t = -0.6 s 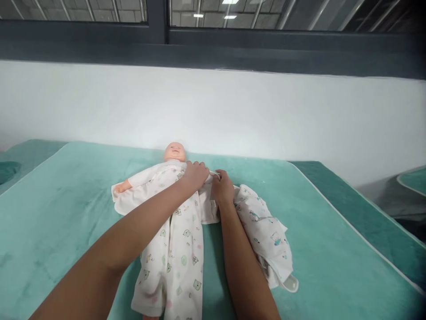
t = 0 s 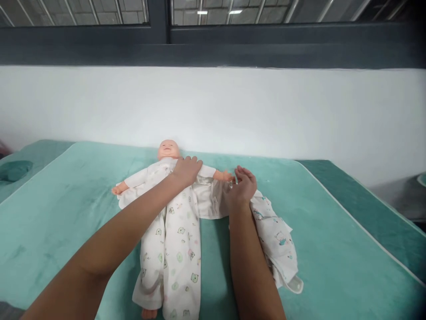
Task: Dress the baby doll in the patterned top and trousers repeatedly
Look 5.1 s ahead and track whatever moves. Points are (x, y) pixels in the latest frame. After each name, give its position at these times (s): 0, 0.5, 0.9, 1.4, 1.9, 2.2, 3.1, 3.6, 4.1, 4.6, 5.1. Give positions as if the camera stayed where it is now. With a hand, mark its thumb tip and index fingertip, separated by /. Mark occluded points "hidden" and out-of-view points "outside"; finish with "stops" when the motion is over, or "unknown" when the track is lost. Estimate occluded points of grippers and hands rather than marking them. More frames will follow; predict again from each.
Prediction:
bear-print baby trousers: (170, 249) (169, 240) (172, 243) (171, 248) (174, 249) (173, 250) (171, 245) (175, 253) outside outside (134, 309)
left hand: (194, 172)/(199, 168) (163, 179)/(161, 168) (166, 180)/(163, 180) (159, 185)/(156, 195) (151, 211)/(146, 217) (153, 220)/(150, 216) (148, 248)/(148, 241) (153, 314)/(155, 271) outside unknown
right hand: (238, 174)/(241, 169) (178, 181)/(176, 171) (177, 184)/(180, 178) (185, 194)/(194, 204) (192, 221)/(187, 210) (180, 238)/(185, 224) (179, 250)/(184, 258) (166, 297)/(178, 274) outside unknown

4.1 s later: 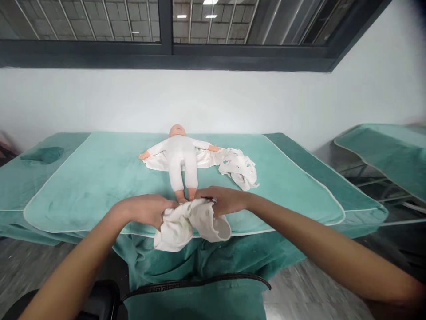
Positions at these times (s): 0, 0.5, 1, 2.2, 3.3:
baby doll: (180, 152) (180, 152) (180, 152) (180, 153) (135, 150)
bear-print baby trousers: (190, 222) (183, 186) (182, 185) (162, 200) (162, 200)
left hand: (171, 223)/(175, 208) (167, 156)/(160, 155) (163, 150)/(154, 154) (174, 170)/(171, 163) (129, 152)/(128, 155)
right hand: (207, 218)/(200, 209) (185, 161)/(188, 162) (201, 150)/(215, 154) (191, 143)/(193, 139) unknown

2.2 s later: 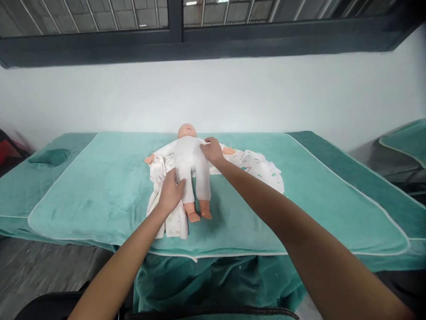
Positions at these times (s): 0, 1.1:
baby doll: (190, 156) (140, 151)
left hand: (183, 179)/(180, 169) (133, 156)/(132, 158)

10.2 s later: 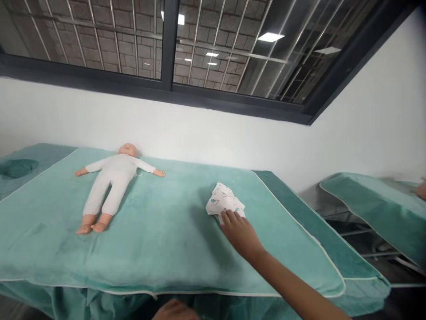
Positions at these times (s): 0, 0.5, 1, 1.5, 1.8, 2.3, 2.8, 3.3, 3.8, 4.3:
teal-patterned baby top: (224, 202) (229, 201) (232, 204) (185, 189) (169, 199) (165, 200) (177, 210) (174, 215) (177, 200) (176, 203)
teal-patterned baby trousers: hidden hidden (207, 224) (238, 233) (238, 228) stops
left hand: (191, 314)/(208, 311) (220, 209)/(221, 198) (220, 173)/(224, 173) (184, 149)/(184, 155) (181, 152)/(180, 160) (137, 173)/(136, 176) (152, 178)/(151, 175) (162, 195)/(164, 192) (167, 188)/(167, 181) (166, 188)/(166, 183)
right hand: (224, 227)/(221, 221) (244, 191)/(239, 190) (217, 222)/(210, 209) (236, 230)/(231, 222) (186, 186)/(187, 171) (203, 182)/(198, 180) (208, 186)/(202, 181) unknown

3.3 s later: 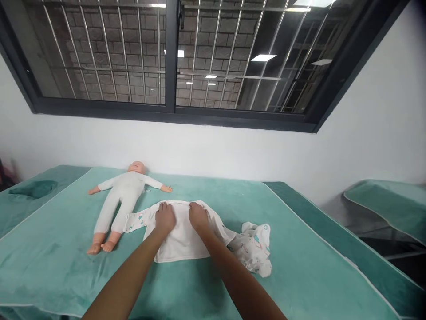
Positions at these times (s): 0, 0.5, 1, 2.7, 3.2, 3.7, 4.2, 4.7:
teal-patterned baby top: (182, 233) (185, 217) (184, 220) (184, 218) stops
left hand: (170, 212)/(172, 208) (175, 204)/(174, 197) (174, 204)/(173, 199) (171, 207)/(173, 204) stops

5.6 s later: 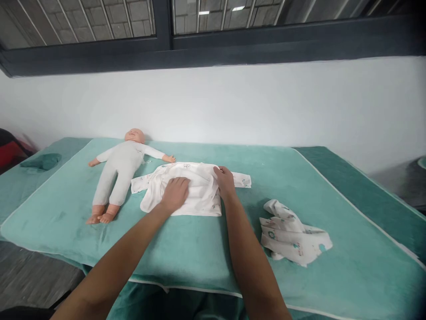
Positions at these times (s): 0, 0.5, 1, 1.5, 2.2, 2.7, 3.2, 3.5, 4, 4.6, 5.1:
left hand: (188, 188)/(191, 183) (229, 223)/(233, 215) (153, 196)/(152, 191) (154, 198)/(154, 195) (170, 204)/(166, 199) (164, 207)/(167, 206) (146, 206)/(150, 203) (143, 194)/(144, 186) (150, 191)/(150, 183) (152, 193)/(151, 190) (176, 219)/(174, 212)
right hand: (214, 167)/(213, 170) (215, 171)/(213, 167) (216, 173)/(211, 169) (159, 172)/(166, 170) (178, 170)/(178, 168) (177, 169)/(178, 166) (163, 177)/(161, 172) (168, 182)/(161, 174) (158, 186)/(158, 176) (175, 175)/(172, 172) (169, 175)/(169, 166)

